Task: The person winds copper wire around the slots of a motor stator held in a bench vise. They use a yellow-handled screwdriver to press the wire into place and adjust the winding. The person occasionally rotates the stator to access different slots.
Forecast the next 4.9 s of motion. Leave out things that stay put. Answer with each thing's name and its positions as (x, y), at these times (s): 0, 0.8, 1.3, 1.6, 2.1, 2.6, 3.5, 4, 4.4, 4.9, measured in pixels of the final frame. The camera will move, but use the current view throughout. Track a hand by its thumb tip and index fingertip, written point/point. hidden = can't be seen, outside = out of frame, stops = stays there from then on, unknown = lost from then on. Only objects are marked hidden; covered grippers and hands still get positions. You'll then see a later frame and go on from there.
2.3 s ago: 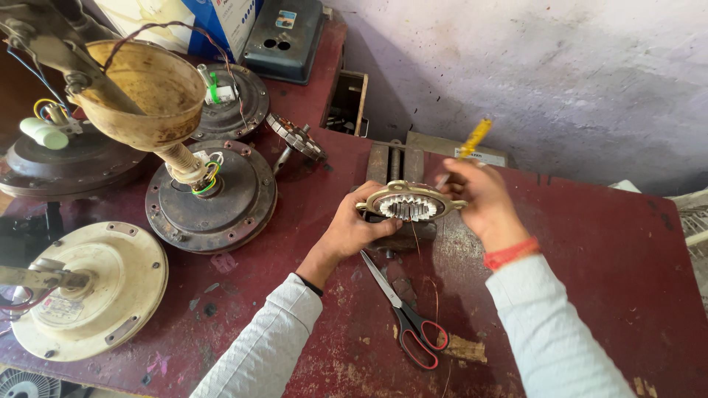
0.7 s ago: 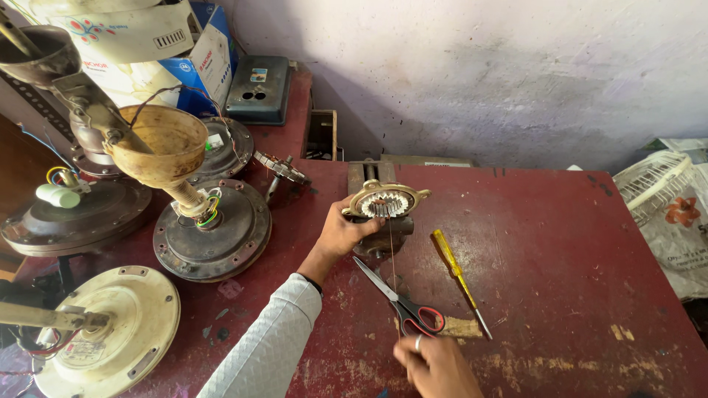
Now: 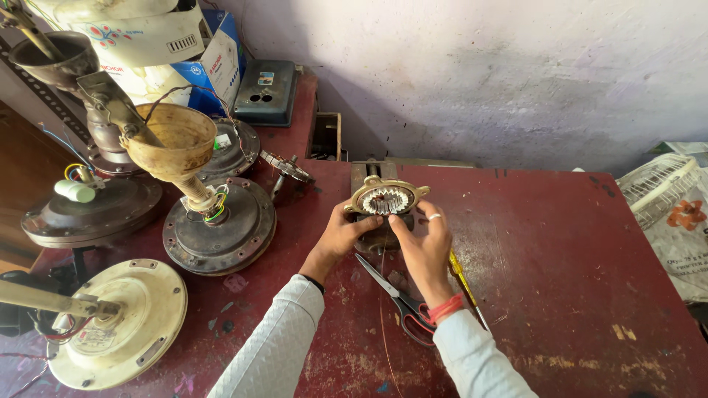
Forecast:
thin copper wire: (382, 290) (379, 265) (373, 305) (381, 245) (373, 315) (378, 295) (388, 255) (390, 278) (385, 223) (386, 203)
left hand: (380, 220)/(381, 204) (388, 221)/(386, 203) (382, 218)/(382, 199) (382, 220)/(382, 200) (381, 220)/(381, 202) (382, 222)/(382, 201) (384, 254)/(394, 230) (381, 246)/(390, 235) (345, 236)/(354, 218) (344, 154)/(379, 189)
right hand: (393, 218)/(411, 203) (395, 218)/(408, 206) (389, 216)/(403, 210) (384, 247)/(398, 239) (345, 363)/(345, 370) outside/(417, 351) (391, 259)/(393, 252) (403, 305)/(397, 304) (411, 224)/(415, 233) (385, 202)/(387, 211)

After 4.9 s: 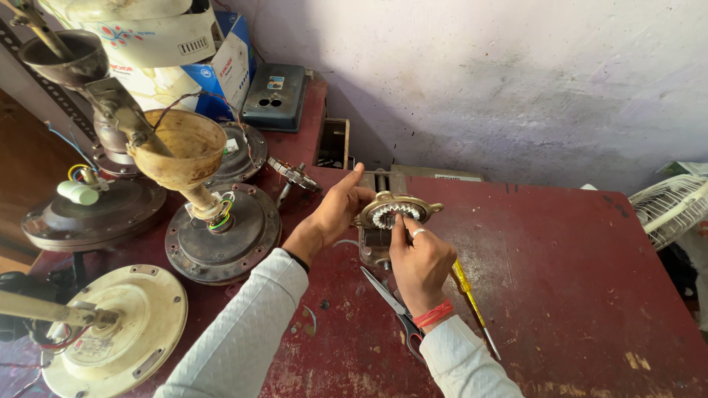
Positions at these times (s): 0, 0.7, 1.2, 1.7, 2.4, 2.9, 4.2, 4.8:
thin copper wire: (398, 218) (389, 233) (390, 236) (392, 237) (410, 246) (409, 247) (404, 227) (409, 236)
left hand: (356, 166)/(390, 202) (372, 166)/(400, 203) (362, 181)/(388, 200) (389, 240)/(392, 210) (391, 233)/(393, 211) (394, 238)/(392, 211) (394, 229)/(383, 199) (392, 244)/(357, 195)
right hand: (397, 217)/(400, 226) (385, 242)/(391, 236) (389, 246)/(393, 242) (391, 245)/(394, 239) (417, 264)/(416, 253) (406, 259)/(413, 250) (404, 230)/(407, 230) (409, 243)/(423, 222)

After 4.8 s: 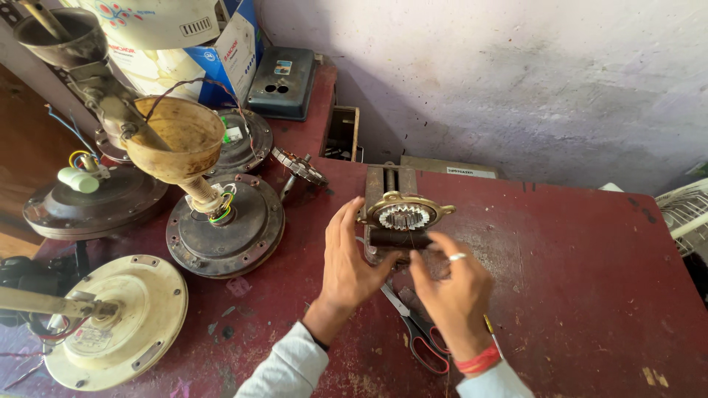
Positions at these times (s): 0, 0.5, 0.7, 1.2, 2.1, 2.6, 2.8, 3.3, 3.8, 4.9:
thin copper wire: (414, 244) (414, 250) (415, 248) (411, 246) (420, 261) hidden hidden hidden hidden hidden
left hand: (395, 252)/(359, 200) (398, 245)/(382, 194) (396, 233)/(398, 199) (397, 245)/(403, 208) (400, 241)/(402, 216) (396, 243)/(399, 204) (396, 241)/(397, 200) (396, 230)/(393, 201) (397, 231)/(394, 197) (400, 230)/(389, 192)
right hand: (414, 252)/(430, 231) (420, 244)/(449, 230) (410, 258)/(417, 254) (410, 254)/(413, 253) (427, 284)/(426, 288) (424, 284)/(449, 263) (426, 257)/(479, 207) (402, 233)/(420, 184) (405, 228)/(418, 189) (435, 228)/(441, 189)

